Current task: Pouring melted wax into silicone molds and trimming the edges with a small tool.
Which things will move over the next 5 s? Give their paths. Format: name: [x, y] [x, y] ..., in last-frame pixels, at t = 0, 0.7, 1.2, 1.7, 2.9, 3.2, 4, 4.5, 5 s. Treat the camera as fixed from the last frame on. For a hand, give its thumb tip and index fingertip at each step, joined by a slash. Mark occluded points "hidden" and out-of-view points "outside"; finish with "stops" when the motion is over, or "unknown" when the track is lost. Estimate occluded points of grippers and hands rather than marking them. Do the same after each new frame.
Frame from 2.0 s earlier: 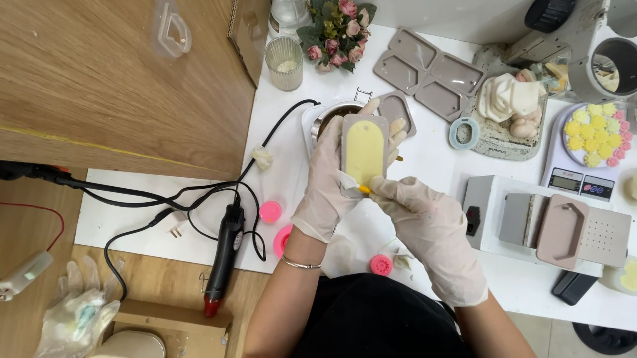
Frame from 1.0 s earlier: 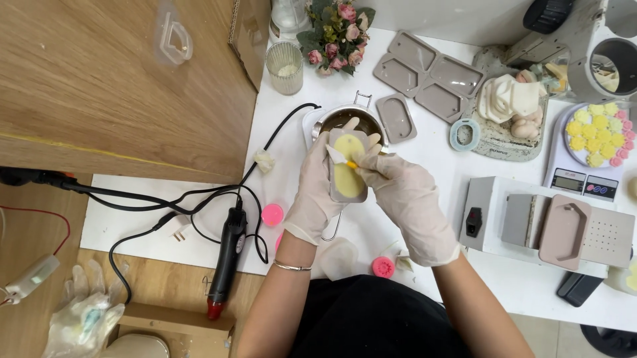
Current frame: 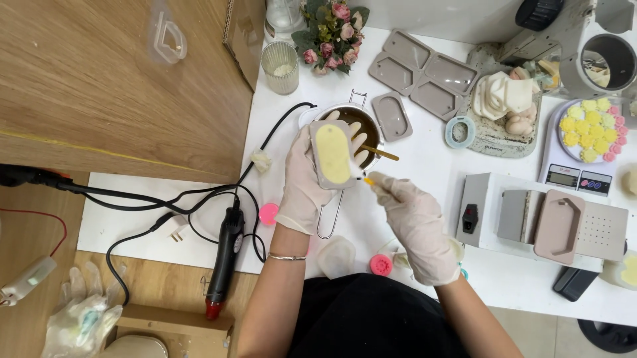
grey oval silicone mold filled with yellow wax: [332, 154] [347, 165] [347, 158] [347, 155] [354, 135] [355, 136] [352, 129] [346, 120] [354, 133]
small yellow-handled trimming knife: [369, 181] [359, 141] [361, 144] [362, 139] [358, 157] [357, 153] [356, 151] [361, 158] [358, 182]
left hand: [308, 127]/[336, 113] [314, 112]/[362, 121] [308, 105]/[358, 109] [309, 103]/[363, 110] [321, 93]/[367, 94] [321, 94]/[369, 94] [317, 93]/[364, 90] [297, 99]/[327, 77] [299, 109]/[336, 84]
right hand: [381, 191]/[379, 176] [374, 148]/[364, 137] [379, 144]/[373, 136] [372, 147]/[367, 137] [378, 157]/[361, 144] [378, 152]/[365, 143] [380, 154]/[362, 147] [372, 171]/[364, 156] [372, 192]/[367, 177]

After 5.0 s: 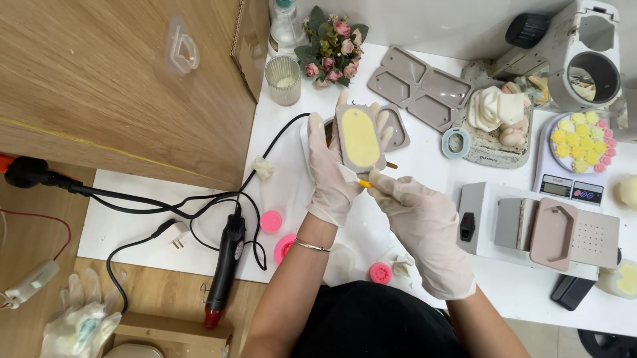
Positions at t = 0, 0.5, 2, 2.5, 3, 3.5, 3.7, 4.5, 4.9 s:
grey oval silicone mold filled with yellow wax: [359, 138] [457, 196] [580, 221] [618, 231] [611, 229] [609, 234] stops
small yellow-handled trimming knife: [364, 184] [527, 273] outside outside outside outside [562, 244] [397, 169] [453, 197]
left hand: [307, 115]/[341, 92] [451, 164]/[477, 166] [634, 202]/[602, 192] outside outside [601, 251]/[599, 245] [460, 171]/[449, 171] [354, 200]/[312, 173] [346, 200]/[326, 191]
right hand: [377, 194]/[373, 179] [534, 289]/[530, 275] outside outside outside outside [570, 264]/[562, 238] [408, 187]/[403, 165] [466, 218]/[461, 198]

